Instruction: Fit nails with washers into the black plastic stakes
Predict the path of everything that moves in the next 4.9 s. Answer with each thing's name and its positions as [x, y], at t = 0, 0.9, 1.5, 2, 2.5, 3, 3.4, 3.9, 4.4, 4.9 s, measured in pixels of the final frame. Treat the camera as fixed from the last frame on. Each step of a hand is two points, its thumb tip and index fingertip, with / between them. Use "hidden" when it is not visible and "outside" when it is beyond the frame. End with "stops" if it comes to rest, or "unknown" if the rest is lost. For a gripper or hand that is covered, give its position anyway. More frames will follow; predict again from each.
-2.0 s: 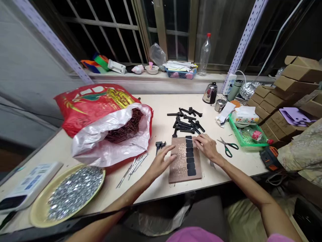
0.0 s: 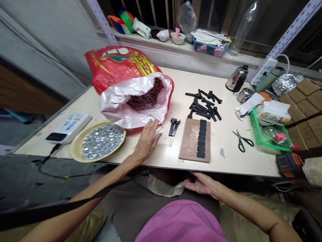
black plastic stake with nail: [172, 126] [168, 125] [145, 127] [141, 127] [152, 129] [171, 136] [169, 134] [172, 133] [175, 136] [177, 136]
small silver washer: hidden hidden [104, 127] [127, 125] [139, 126] [150, 129] [155, 130] [159, 128] [162, 129] [165, 130]
left hand: [159, 134]/[159, 120] [108, 130]/[113, 129] [106, 126]/[105, 129] [127, 123]/[129, 126] [142, 125]/[140, 127] [151, 127]/[150, 129] [156, 128]/[155, 129] [160, 126]/[158, 126] [164, 128]/[161, 128] [167, 128]/[164, 129]
right hand: [188, 175]/[185, 181] [165, 130]/[163, 134] [138, 129]/[130, 129] [141, 131]/[125, 125] [152, 133]/[140, 128] [158, 133]/[155, 134] [161, 132]/[158, 134] [166, 132]/[162, 133] [168, 133]/[165, 134] [170, 134]/[167, 134]

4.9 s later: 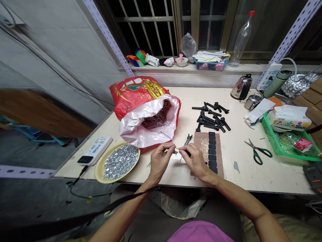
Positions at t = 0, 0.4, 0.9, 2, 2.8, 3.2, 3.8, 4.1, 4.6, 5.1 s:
black plastic stake with nail: [187, 153] [192, 152] [194, 150] [233, 134] [235, 150] [234, 158] [222, 167] [223, 168] [224, 170] [226, 171]
small silver washer: [175, 148] [182, 149] [184, 146] hidden hidden hidden hidden hidden hidden hidden
left hand: [177, 146]/[174, 147] [181, 145]/[180, 148] [184, 143]/[183, 145] [202, 159]/[202, 145] [198, 157]/[201, 154] [203, 164]/[205, 164] [202, 155]/[200, 156] [202, 155]/[200, 157] [205, 159]/[201, 160] [209, 156]/[204, 156]
right hand: [180, 151]/[177, 151] [187, 150]/[184, 150] [188, 147]/[185, 148] [215, 137]/[215, 138] [218, 150]/[215, 150] [217, 153]/[213, 153] [207, 161]/[200, 155] [206, 160]/[200, 156] [207, 163]/[201, 159] [210, 161]/[205, 158]

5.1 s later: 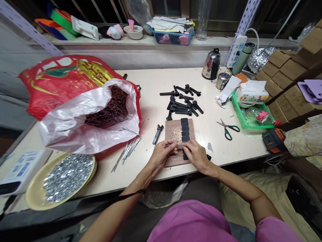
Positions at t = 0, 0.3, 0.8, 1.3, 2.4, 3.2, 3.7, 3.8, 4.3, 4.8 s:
black plastic stake with nail: [199, 153] [199, 152] [197, 150] [195, 149] [181, 140] [191, 143] [180, 140] [180, 141] [179, 140] [178, 139]
left hand: [179, 143]/[176, 143] [179, 144]/[177, 145] [176, 142]/[175, 143] [175, 141]/[174, 142] [167, 137]/[167, 138] [165, 137]/[165, 137] stops
right hand: [183, 147]/[178, 145] [182, 147]/[181, 147] [180, 145]/[179, 146] [179, 145]/[177, 145] [172, 140]/[171, 141] [171, 139]/[169, 141] [171, 138]/[172, 145] [171, 138]/[174, 148] [170, 139]/[170, 144] [165, 138]/[167, 142]

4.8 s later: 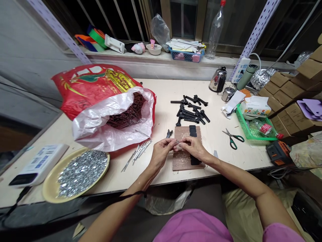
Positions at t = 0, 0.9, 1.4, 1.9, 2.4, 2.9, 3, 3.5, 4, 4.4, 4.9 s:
black plastic stake with nail: [188, 144] [188, 144] [195, 147] [199, 148] [197, 149] [187, 146] [187, 146] [189, 147] [202, 149] [216, 131] [211, 143]
left hand: [178, 141]/[176, 141] [176, 141]/[175, 142] [174, 140]/[173, 141] [177, 145]/[174, 146] [176, 144]/[175, 145] [175, 143]/[174, 144] [175, 143]/[174, 145] [176, 142]/[176, 145] [178, 142]/[180, 143] [186, 151]/[185, 139] [185, 152]/[181, 138]
right hand: [177, 142]/[178, 146] [178, 143]/[181, 146] [178, 143]/[177, 145] [179, 145]/[178, 147] [178, 145]/[178, 149] [177, 145]/[178, 150] [178, 145]/[176, 148] [181, 145]/[180, 147] [185, 144]/[183, 146] [198, 130]/[198, 132] [195, 146]/[197, 150]

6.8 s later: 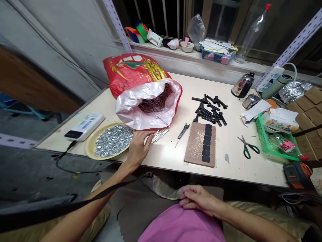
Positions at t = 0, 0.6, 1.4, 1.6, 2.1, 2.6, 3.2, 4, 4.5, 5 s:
black plastic stake with nail: [184, 131] [185, 128] [154, 134] [142, 134] [163, 136] [180, 140] [183, 141] [187, 142] [181, 142] [213, 137]
small silver washer: hidden hidden [114, 127] [122, 130] [136, 131] [149, 133] [153, 135] [159, 137] [161, 137] hidden
left hand: [153, 135]/[156, 134] [115, 132]/[120, 132] [115, 127]/[115, 129] [122, 129]/[122, 132] [136, 129]/[137, 131] [150, 132]/[150, 132] [153, 135]/[151, 136] [159, 135]/[157, 137] [163, 135]/[160, 136] [179, 142]/[180, 137]
right hand: [183, 186]/[180, 190] [178, 135]/[176, 139] [148, 133]/[141, 133] [137, 133]/[130, 132] [150, 135]/[142, 131] [156, 134]/[159, 136] [160, 136]/[161, 138] [164, 137]/[167, 140] [169, 138]/[168, 140] [205, 133]/[202, 133]

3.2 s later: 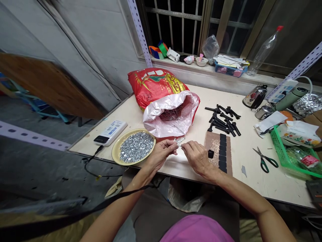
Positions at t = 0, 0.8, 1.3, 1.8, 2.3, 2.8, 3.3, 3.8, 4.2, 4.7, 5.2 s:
black plastic stake with nail: [203, 152] [206, 153] [200, 153] [231, 149] [247, 143] [247, 149] [246, 161] [247, 172] [247, 171] [230, 196] hidden
left hand: [179, 145]/[174, 146] [183, 146]/[179, 146] [186, 146]/[181, 146] [199, 153]/[197, 147] [210, 166]/[215, 151] [209, 166]/[214, 149] [210, 166]/[213, 148] stops
right hand: [182, 146]/[182, 148] [185, 147]/[186, 149] [188, 148]/[187, 150] [222, 144]/[219, 144] [229, 141]/[228, 145] [228, 147]/[226, 152] [227, 160]/[225, 164] [226, 169]/[224, 171] [225, 166]/[224, 169] [220, 193]/[221, 199] [206, 208]/[202, 219]

